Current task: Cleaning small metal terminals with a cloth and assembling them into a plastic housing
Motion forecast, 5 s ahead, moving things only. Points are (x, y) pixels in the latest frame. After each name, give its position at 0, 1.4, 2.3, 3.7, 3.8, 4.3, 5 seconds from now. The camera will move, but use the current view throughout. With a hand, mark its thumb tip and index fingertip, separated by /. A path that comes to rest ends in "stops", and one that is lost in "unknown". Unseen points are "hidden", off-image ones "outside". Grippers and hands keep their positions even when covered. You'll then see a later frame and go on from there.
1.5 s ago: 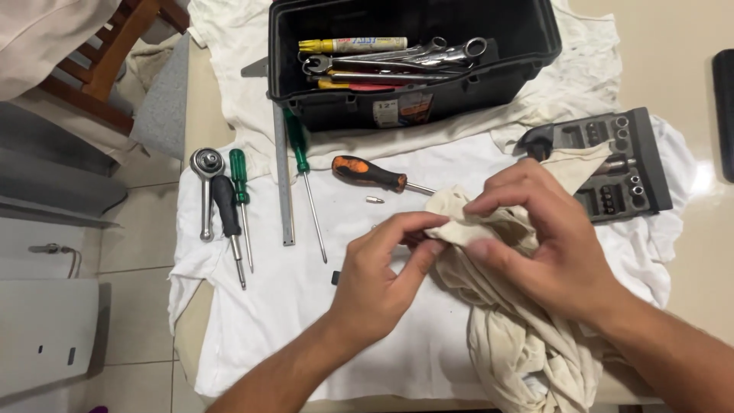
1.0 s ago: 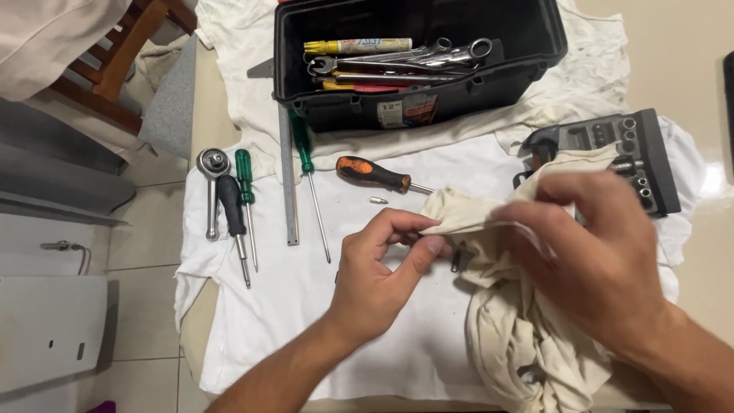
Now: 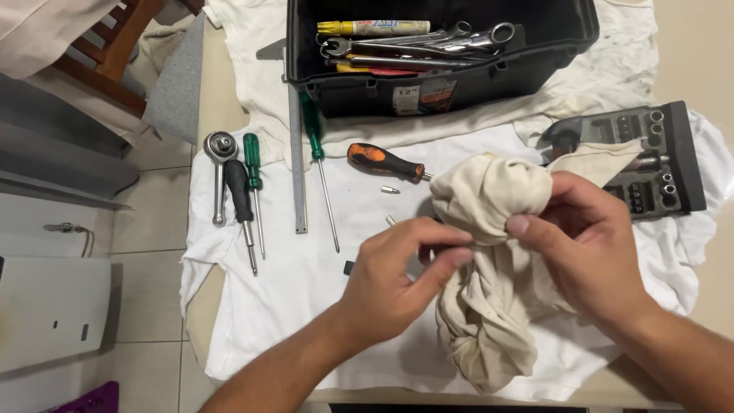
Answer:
beige cleaning cloth: (491, 252) (493, 262) (490, 272) (492, 269) (494, 265) (497, 260) (491, 266)
dark gray metal bit: hidden (470, 248) (455, 230) (468, 239) (474, 239) (478, 233) (472, 231)
left hand: (465, 259)/(466, 238) (479, 270)/(464, 259) (459, 247)/(452, 202) (475, 264)/(450, 243) (480, 267)/(461, 243) (477, 253)/(467, 237) (472, 248)/(466, 237)
right hand: (512, 224)/(521, 200) (485, 249)/(497, 242) (486, 286)/(469, 193) (487, 252)/(495, 186) (490, 251)/(500, 182) (492, 240)/(537, 156) (483, 233)/(526, 143)

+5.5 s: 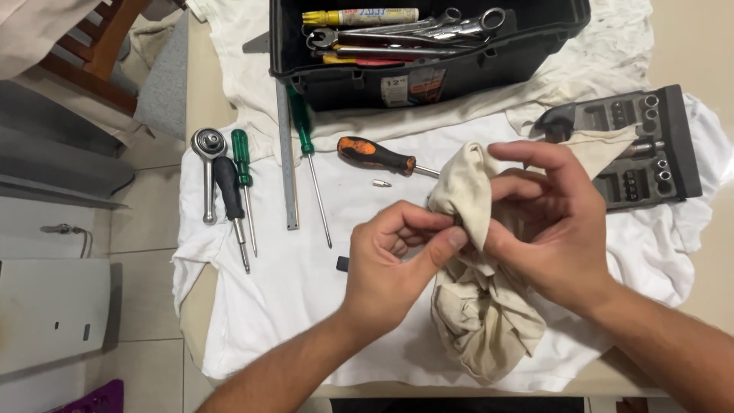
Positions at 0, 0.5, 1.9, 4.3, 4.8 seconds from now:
beige cleaning cloth: (482, 264) (482, 265) (484, 269) (568, 247) (534, 284)
dark gray metal bit: (456, 220) (457, 219) (456, 220) (394, 194) hidden
left hand: (459, 237)/(451, 224) (462, 238)/(451, 224) (459, 237)/(453, 226) (389, 205)/(392, 195) (357, 199)/(360, 196)
right hand: (467, 219)/(496, 154) (469, 214)/(510, 174) (472, 217)/(496, 188) (654, 221)/(632, 126) (521, 204)/(507, 177)

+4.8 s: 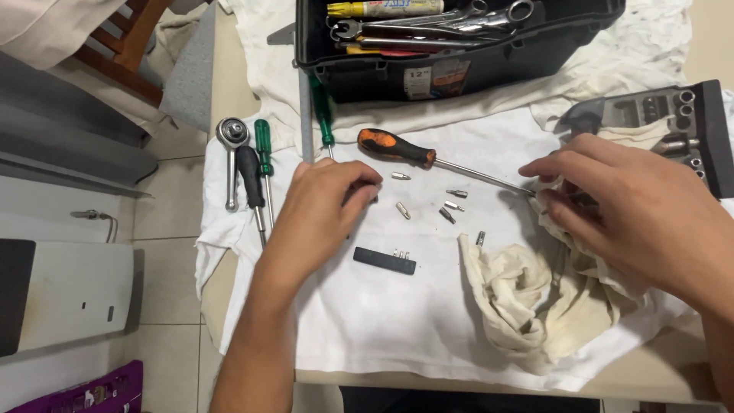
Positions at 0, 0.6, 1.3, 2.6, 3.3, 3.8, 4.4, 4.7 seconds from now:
beige cleaning cloth: (556, 281) (574, 263) (564, 273) (523, 260) (523, 264) (526, 267) (516, 265) (516, 265)
shiny silver metal bit: (400, 176) (400, 176) hidden (500, 227) (496, 233) (500, 228) (488, 219) (487, 218)
left hand: (378, 189)/(381, 187) (405, 214)/(405, 210) (446, 207)/(448, 188) (496, 240)/(490, 230) (494, 245)/(484, 238) (501, 240)/(485, 243) (487, 228)/(477, 233) (482, 230)/(473, 230)
right hand: (545, 199)/(532, 172) (576, 188)/(581, 160) (569, 270)/(548, 269) (522, 232)/(554, 210) (520, 244)/(553, 211) (513, 213)/(549, 205) (497, 214)/(523, 199) (493, 218)/(517, 198)

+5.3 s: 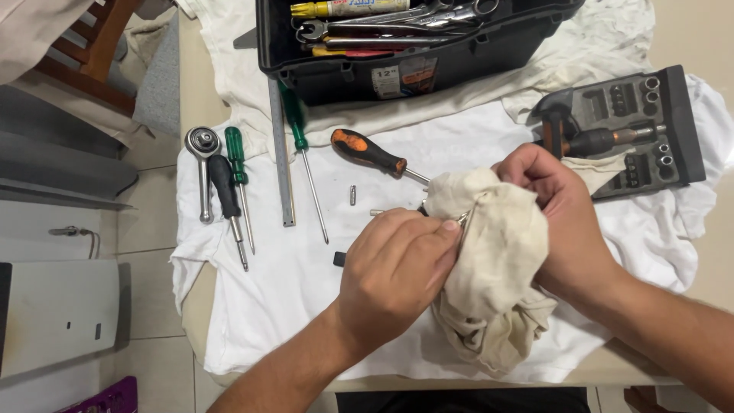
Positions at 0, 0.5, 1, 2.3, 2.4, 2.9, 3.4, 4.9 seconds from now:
beige cleaning cloth: (493, 264) (495, 266) (496, 267) (497, 272) (497, 274) (506, 261) (496, 275) (516, 243)
shiny silver metal bit: (462, 218) (459, 224) (464, 231) (465, 244) (466, 243) (464, 245) (467, 243) hidden
left hand: (460, 230)/(449, 234) (459, 238)/(442, 238) (466, 247)/(446, 241) (466, 252)/(448, 248) (466, 251)/(448, 246) (463, 255)/(440, 247) (465, 255)/(450, 247) (428, 243)/(423, 233)
right hand: (481, 195)/(515, 196) (475, 221)/(504, 198) (481, 214)/(514, 205) (484, 245)/(518, 197) (483, 241)/(521, 196) (502, 198)/(518, 182) (483, 245)/(514, 196) (525, 189)/(549, 163)

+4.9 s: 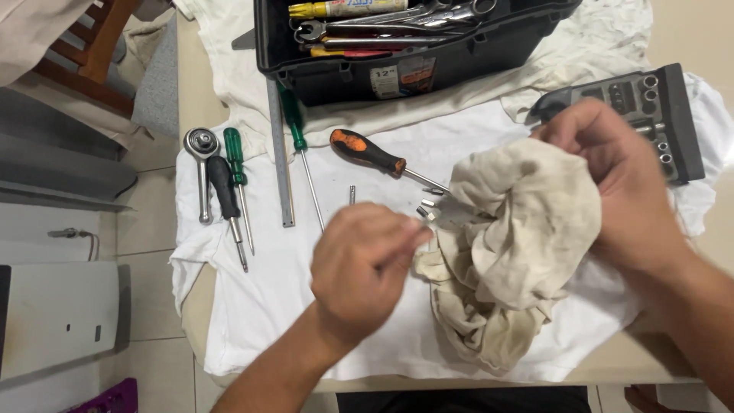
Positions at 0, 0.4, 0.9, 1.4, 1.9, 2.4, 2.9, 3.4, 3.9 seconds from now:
beige cleaning cloth: (516, 241) (489, 253) stops
shiny silver metal bit: hidden hidden (439, 227) (461, 226) (477, 239) (470, 243) (468, 246) (468, 245) (474, 239)
black plastic bit holder: hidden hidden (364, 263) (429, 232) (462, 250) (475, 268) (478, 273) stops
left hand: (429, 240)/(424, 231) (444, 241)/(435, 232) (354, 275)/(349, 260) (414, 247)/(410, 211) (445, 269)/(430, 225) (456, 280)/(450, 234) (459, 287)/(451, 235) (458, 281)/(453, 238) (455, 277)/(451, 237)
right hand: (526, 186)/(550, 160) (447, 260)/(450, 229) (453, 239)/(444, 221) (476, 233)/(469, 217) (493, 243)/(489, 231) (489, 250)/(482, 236) (486, 249)/(476, 240) (487, 247)/(474, 241) (485, 247)/(488, 202)

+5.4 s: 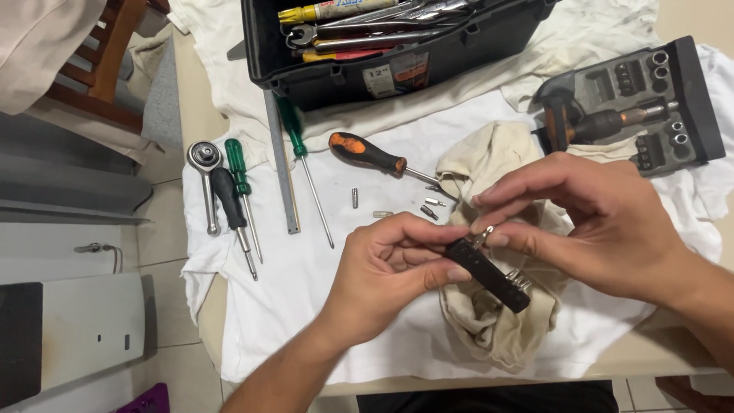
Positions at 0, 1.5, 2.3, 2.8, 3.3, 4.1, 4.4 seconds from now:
shiny silver metal bit: (484, 235) (464, 235) (465, 244) (464, 253) (472, 260) (479, 244) hidden
black plastic bit holder: (487, 274) (494, 253) (494, 257) (494, 262) (504, 274) (498, 282) (473, 283)
left hand: (459, 276)/(456, 239) (457, 270)/(441, 243) (462, 270)/(444, 245) (455, 275)/(439, 255) (457, 282)/(446, 255) (462, 274)/(467, 236) (456, 277)/(465, 238)
right hand: (494, 245)/(488, 192) (484, 281)/(464, 221) (486, 282)/(463, 233) (483, 288)/(467, 232) (485, 300)/(480, 244) (486, 266)/(484, 242) (484, 269)/(478, 260)

